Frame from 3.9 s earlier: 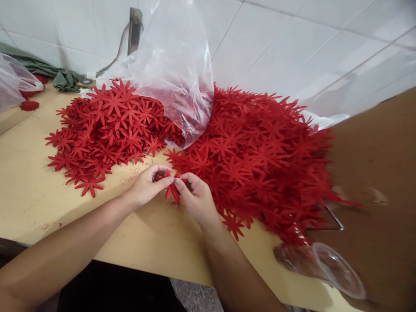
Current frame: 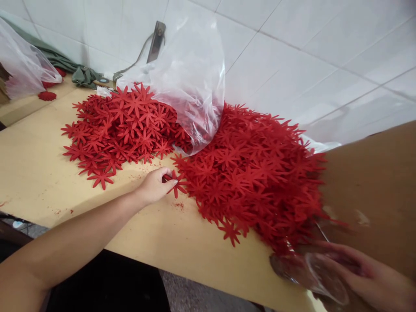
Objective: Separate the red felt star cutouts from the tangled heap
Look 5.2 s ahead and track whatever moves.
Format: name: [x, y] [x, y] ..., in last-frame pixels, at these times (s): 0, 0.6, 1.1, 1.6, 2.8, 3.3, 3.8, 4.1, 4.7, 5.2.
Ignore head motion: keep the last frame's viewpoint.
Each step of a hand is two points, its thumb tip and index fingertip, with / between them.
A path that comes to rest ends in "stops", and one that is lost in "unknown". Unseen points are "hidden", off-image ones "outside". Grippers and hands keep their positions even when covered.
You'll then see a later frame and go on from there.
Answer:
stack of red felt star cutouts: [176, 183] [177, 184] [178, 185] [175, 181] [184, 185] [188, 180] [183, 182] [183, 182] [183, 179] [184, 178]
left hand: [176, 182]/[176, 180] [177, 183]/[177, 182] [180, 183]/[179, 182] [176, 182]/[177, 180] [185, 186]/[184, 188] [182, 179]/[180, 171] [186, 187]/[183, 187] [184, 185]/[183, 183] [181, 179]/[180, 181] [179, 178]/[180, 178]

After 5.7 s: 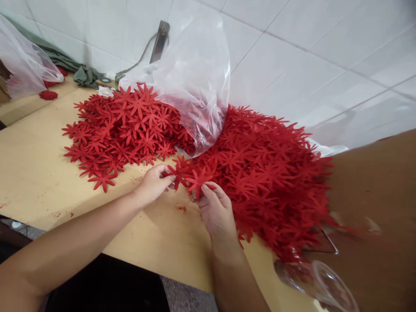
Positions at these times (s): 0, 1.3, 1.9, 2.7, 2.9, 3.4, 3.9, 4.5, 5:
stack of red felt star cutouts: [178, 174] [178, 184] [180, 181] [181, 183] stops
red felt star cutout: [198, 181] [211, 179] [196, 183] [242, 182] hidden hidden hidden hidden hidden
red felt star cutout: hidden hidden hidden hidden hidden hidden [194, 178] [258, 168] hidden
left hand: [176, 177]/[176, 176] [180, 187]/[180, 187] [188, 188]/[188, 180] [184, 182]/[180, 176] [183, 180]/[179, 175] [185, 181]/[179, 177] [191, 186]/[182, 180] [186, 184]/[181, 178] [184, 182]/[179, 177]
right hand: [202, 186]/[202, 187] [215, 182]/[206, 194] [199, 183]/[195, 188] [242, 176]/[236, 184] [246, 174]/[272, 162] [186, 184]/[184, 189] [196, 178]/[192, 190] [262, 164]/[257, 178] [238, 174]/[228, 164]

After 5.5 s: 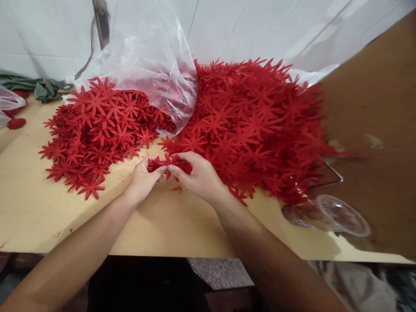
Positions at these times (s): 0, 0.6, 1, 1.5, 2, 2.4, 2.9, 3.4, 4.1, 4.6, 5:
small bunch of red felt star cutouts: hidden [183, 163] [176, 164] [192, 163] [182, 176] [181, 175] [205, 155] [177, 168] [239, 137] [256, 132] [256, 130]
left hand: [168, 166]/[163, 162] [172, 164]/[168, 162] [172, 166]/[164, 166] [166, 162]/[159, 162] [182, 178]/[179, 168] [179, 174]/[174, 169] [169, 165]/[162, 164] [174, 170]/[168, 163] [174, 173]/[173, 168] stops
right hand: [173, 164]/[173, 160] [181, 155]/[189, 173] [176, 163]/[178, 169] [190, 157]/[193, 170] [177, 165]/[177, 182] [179, 166]/[176, 177] [206, 151]/[204, 153] [177, 168]/[176, 166] [230, 138]/[233, 139] [252, 124]/[259, 128] [242, 130]/[254, 122]

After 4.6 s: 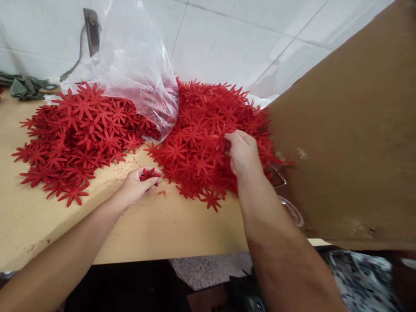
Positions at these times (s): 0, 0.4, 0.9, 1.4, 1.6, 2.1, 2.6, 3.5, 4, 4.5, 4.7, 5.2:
stack of red felt star cutouts: [150, 175] [150, 176] [150, 175] [150, 174] [150, 174] [150, 176] [150, 177] [146, 166] [158, 154] [155, 167] [152, 163] [146, 160]
small bunch of red felt star cutouts: [226, 143] [226, 141] [236, 135] [234, 136] [238, 135] [248, 126] hidden hidden hidden hidden hidden hidden
left hand: [159, 179]/[159, 174] [158, 179]/[159, 175] [159, 179]/[159, 175] [159, 179]/[159, 175] [158, 179]/[160, 175] [158, 180]/[160, 177] [158, 181]/[161, 177] [136, 157]/[151, 160] [145, 163]/[154, 166] [150, 164]/[152, 166] [149, 164]/[149, 167] [142, 162]/[141, 163]
right hand: [223, 137]/[228, 141] [215, 141]/[224, 135] [233, 127]/[236, 138] [222, 138]/[226, 134] [218, 139]/[233, 135] [230, 130]/[241, 124] [233, 130]/[228, 123] [143, 169]/[143, 164] [156, 156]/[158, 158] [151, 164]/[156, 176] [148, 170]/[146, 171] [198, 149]/[201, 139]

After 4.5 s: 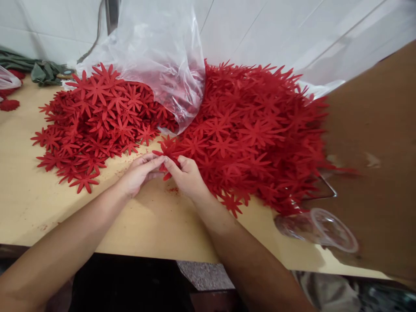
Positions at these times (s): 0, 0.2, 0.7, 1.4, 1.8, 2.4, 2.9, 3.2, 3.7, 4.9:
stack of red felt star cutouts: [169, 159] [166, 156] [160, 152] [169, 154] [184, 150] [182, 152] [170, 165] [165, 163] [157, 156] [177, 155]
left hand: [164, 156]/[165, 158] [163, 157]/[162, 160] [154, 154]/[153, 154] [155, 151]/[167, 158] [129, 137]/[162, 143] [132, 137]/[172, 147] [164, 155]/[169, 158] [163, 156]/[161, 159] [153, 150]/[155, 152] [162, 156]/[168, 161]
right hand: [164, 156]/[169, 170] [161, 163]/[159, 164] [223, 143]/[228, 130] [166, 159]/[165, 153] [186, 146]/[180, 158] [180, 149]/[182, 160] [167, 159]/[161, 167] [159, 169]/[151, 165] [200, 151]/[207, 137] [177, 155]/[175, 157]

